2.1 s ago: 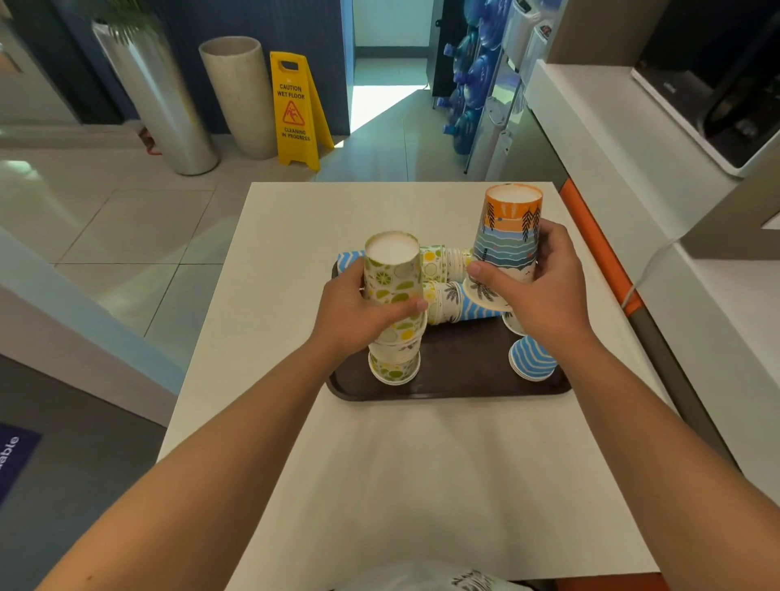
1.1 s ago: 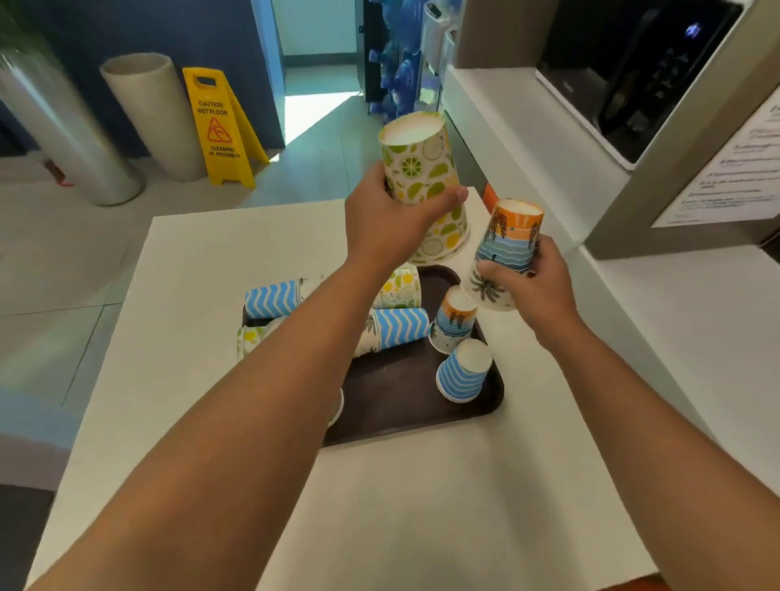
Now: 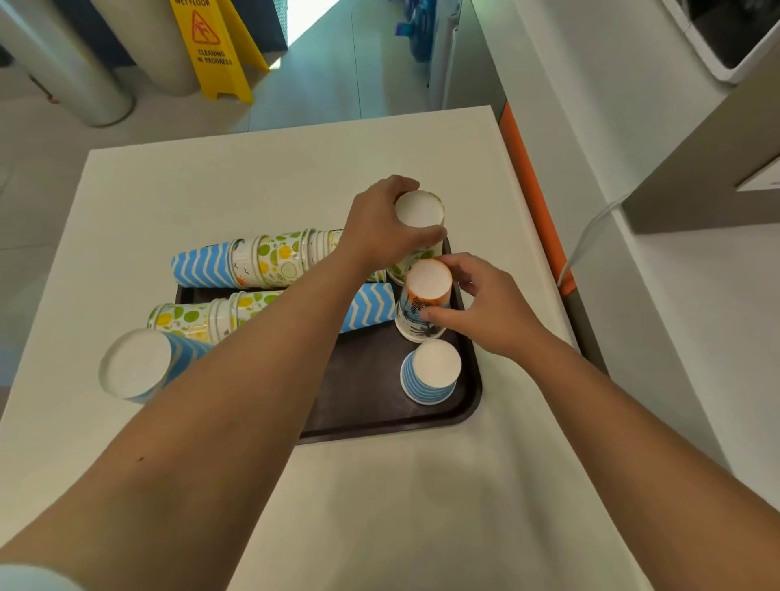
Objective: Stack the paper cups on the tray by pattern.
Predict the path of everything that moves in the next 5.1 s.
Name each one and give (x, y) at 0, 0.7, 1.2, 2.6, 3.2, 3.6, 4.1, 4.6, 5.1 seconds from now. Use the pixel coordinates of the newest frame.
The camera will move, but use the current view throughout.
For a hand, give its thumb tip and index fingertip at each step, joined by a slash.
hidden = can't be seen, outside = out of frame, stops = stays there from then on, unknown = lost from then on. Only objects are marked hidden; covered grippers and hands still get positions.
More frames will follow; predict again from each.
citrus pattern paper cups: (418, 232) (414, 240) (399, 249) stops
beach pattern paper cups: (425, 296) (423, 304) (412, 323) stops
blue zigzag paper cups: (152, 363) (152, 363) (152, 363) (279, 301) (442, 252) (441, 362) (434, 373) (432, 381) (432, 381)
beach pattern paper cups: (228, 403) (228, 403) (228, 403) (251, 378) (288, 314) (322, 302) (337, 297) (345, 266) (340, 251)
citrus pattern paper cups: (248, 413) (248, 413) (248, 413) (254, 421) (279, 405) (326, 397) (346, 395) (358, 379) (342, 370)
left hand: (445, 229)/(415, 185) (438, 225)/(392, 179) (236, 319)/(214, 197) (241, 454)/(236, 390) (283, 421)/(272, 370) (340, 403)/(318, 356) (368, 398)/(341, 357) (380, 388)/(364, 352) (354, 374)/(347, 345)
right hand: (419, 314)/(430, 262) (415, 315)/(441, 251) (178, 437)/(220, 318) (225, 297)/(261, 272) (399, 245)/(435, 222) (399, 381)/(451, 344) (400, 388)/(457, 334) (291, 273)/(317, 262) (288, 246)/(316, 242)

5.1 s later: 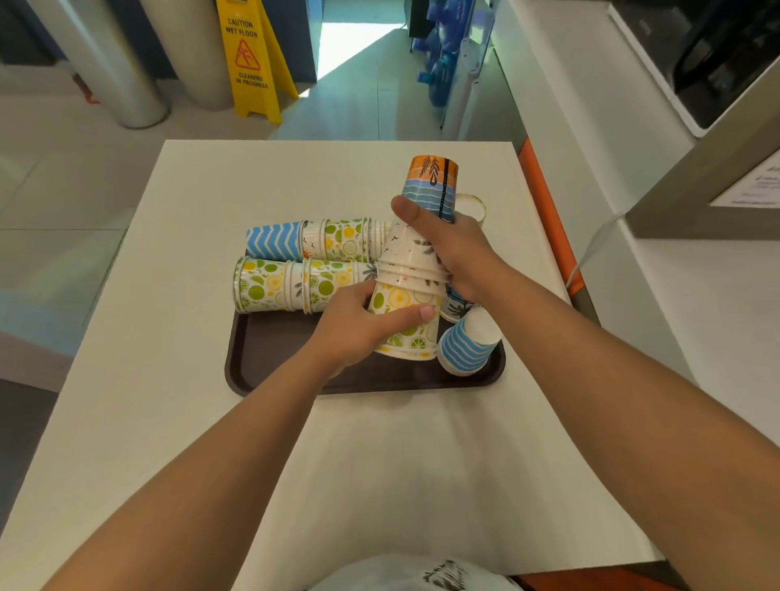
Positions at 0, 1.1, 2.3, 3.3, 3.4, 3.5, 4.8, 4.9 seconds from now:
beach pattern paper cups: (422, 219) (513, 204) (472, 278) (461, 276) stops
citrus pattern paper cups: (406, 319) (401, 283) (484, 189) (418, 226) stops
blue zigzag paper cups: (422, 284) (422, 284) (422, 284) (393, 285) (391, 285) (392, 286) (331, 215) (324, 222)
beach pattern paper cups: hidden hidden hidden (368, 281) (367, 282) (366, 283) (331, 281) (326, 289)
citrus pattern paper cups: (333, 284) (333, 284) (333, 284) (334, 285) (333, 286) (335, 284) (337, 310) (335, 316)
citrus pattern paper cups: (260, 285) (260, 285) (260, 285) (275, 286) (273, 284) (274, 286) (335, 344) (336, 346)
left hand: (429, 310)/(416, 295) (418, 303)/(406, 296) (492, 229)/(458, 183) (306, 277)/(287, 226) (293, 301)/(278, 237) (285, 316)/(278, 244) (349, 352)/(300, 286) (345, 358)/(294, 284)
right hand: (392, 207)/(402, 212) (478, 193)/(503, 186) (462, 288)/(481, 255) (379, 312)/(378, 256) (386, 311)/(378, 260) (392, 309)/(379, 260) (302, 228)/(330, 184) (295, 237)/(321, 198)

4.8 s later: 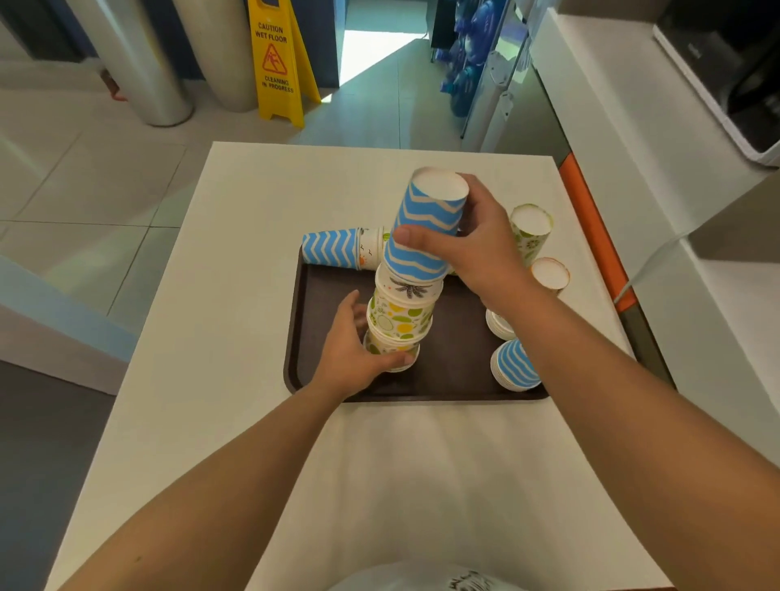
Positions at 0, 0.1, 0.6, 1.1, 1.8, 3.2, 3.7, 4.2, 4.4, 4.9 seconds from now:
blue zigzag paper cups: (425, 227) (416, 233) (419, 215) (473, 154) (571, 154) (529, 358) stops
beach pattern paper cups: (407, 290) (403, 298) (402, 291) (435, 256) (471, 247) (489, 243) (634, 164) (559, 263) (540, 291) (540, 291)
citrus pattern paper cups: (400, 318) (398, 325) (398, 322) (416, 316) (447, 319) (451, 319) (465, 279) (468, 277) (464, 274) (460, 265)
citrus pattern paper cups: (391, 351) (393, 353) (394, 362) (403, 365) (425, 366) (433, 369) (436, 359) (440, 359) (438, 358) (432, 348)
left hand: (414, 360)/(361, 293) (415, 367)/(356, 290) (428, 335)/(400, 286) (446, 334)/(422, 287) (480, 334)/(450, 287) (483, 334)/(453, 285) (492, 320)/(458, 281) (495, 321)/(463, 279) (493, 316)/(459, 279) (458, 363)/(409, 300)
right hand: (400, 238)/(427, 196) (392, 247)/(414, 209) (390, 214)/(409, 192) (450, 136)/(458, 129) (563, 128)/(567, 123) (446, 222)/(485, 202) (587, 128)/(612, 126) (530, 257)/(564, 235) (527, 256)/(585, 224) (431, 253)/(468, 233)

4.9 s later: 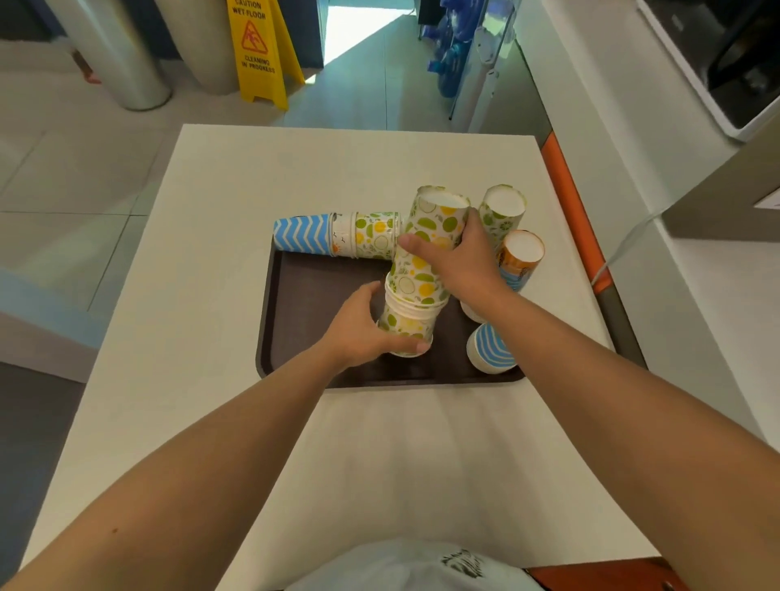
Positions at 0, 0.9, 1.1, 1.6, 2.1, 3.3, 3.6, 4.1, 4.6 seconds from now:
citrus pattern paper cups: (428, 247) (476, 164) (533, 113) (513, 192) (528, 202) stops
blue zigzag paper cups: hidden (431, 255) (432, 241) (428, 233) (447, 213) (585, 174) (563, 262) (508, 339) (508, 339)
beach pattern paper cups: (411, 310) (421, 295) (422, 291) (421, 281) (436, 273) (478, 262) (464, 237) (498, 199) (538, 203)
citrus pattern paper cups: (406, 333) (410, 328) (414, 322) (415, 313) (430, 311) (447, 338) (445, 317) (464, 292) (478, 296)
left hand: (428, 347)/(383, 284) (429, 337)/(405, 305) (432, 331)/(410, 300) (435, 322)/(414, 292) (445, 320)/(428, 288) (461, 354)/(446, 315) (466, 332)/(441, 297) (489, 304)/(459, 267) (501, 311)/(472, 278)
right hand: (397, 236)/(438, 215) (454, 137)/(476, 138) (511, 83)/(536, 90) (478, 191)/(534, 166) (419, 202)/(455, 187) (565, 152)/(582, 152) (533, 259)/(573, 241) (538, 255)/(575, 228) (503, 173)/(510, 179)

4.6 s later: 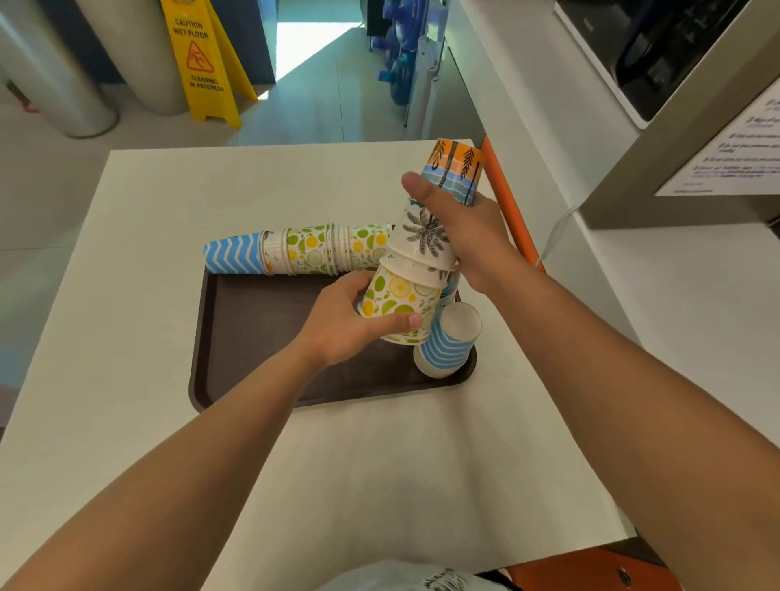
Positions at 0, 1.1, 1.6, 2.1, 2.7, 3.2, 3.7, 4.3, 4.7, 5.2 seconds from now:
beach pattern paper cups: (434, 210) (497, 158) (446, 257) (443, 268) (435, 269) (424, 276) stops
citrus pattern paper cups: (401, 305) (368, 264) (410, 124) (429, 210) (426, 212) (419, 212) stops
blue zigzag paper cups: (234, 253) (234, 253) (234, 253) (234, 253) (234, 253) (234, 253) (234, 251) (191, 238) (196, 187) (273, 210)
beach pattern paper cups: (275, 251) (275, 251) (275, 251) (275, 251) (275, 251) (275, 250) (274, 249) (260, 248) (278, 254) (289, 283)
citrus pattern paper cups: (310, 249) (310, 249) (310, 249) (310, 249) (310, 249) (310, 249) (311, 247) (300, 248) (293, 281) (296, 304)
nested citrus and beach paper cups: (366, 245) (366, 245) (366, 245) (366, 245) (366, 245) (366, 245) (348, 243) (344, 250) (317, 312) (312, 343)
left hand: (417, 318)/(396, 287) (377, 302)/(365, 282) (431, 171)/(400, 159) (440, 245)/(414, 204) (440, 228)/(419, 193) (305, 225)/(289, 190) (232, 271)/(218, 222) (197, 249)/(184, 217) (248, 191)/(214, 147) (329, 227)/(305, 155)
right hand: (401, 182)/(415, 187) (468, 118)/(486, 130) (425, 267)/(463, 233) (432, 282)/(452, 248) (426, 280)/(447, 246) (356, 232)/(373, 180) (362, 272)/(353, 231) (344, 266)/(342, 237) (315, 324)/(334, 281) (293, 250)/(354, 165)

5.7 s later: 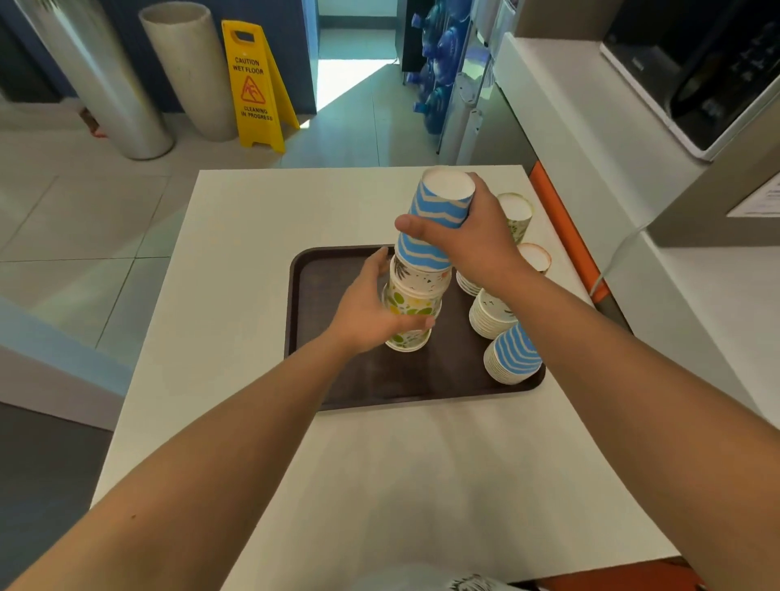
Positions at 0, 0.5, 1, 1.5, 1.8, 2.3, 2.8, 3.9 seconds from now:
blue zigzag paper cups: (434, 219) (525, 159) (545, 324) (525, 348) stops
beach pattern paper cups: (420, 278) (433, 247) (459, 257) (475, 261) (479, 251) (595, 189) (516, 287) (516, 287)
citrus pattern paper cups: (412, 305) (421, 311) (447, 321) (457, 327) (455, 322) (459, 279) (456, 261) (560, 168)
left hand: (434, 321)/(390, 251) (443, 319)/(419, 272) (472, 329)/(444, 280) (484, 332)/(460, 280) (481, 333)/(456, 290) (480, 321)/(445, 277) (480, 299)/(445, 262) (477, 295)/(454, 254)
right hand: (399, 221)/(434, 186) (490, 142)/(514, 126) (514, 319)/(554, 294) (462, 275)/(507, 223) (443, 250)/(473, 219) (556, 167)/(580, 164) (509, 237)/(578, 211) (529, 150)/(548, 146)

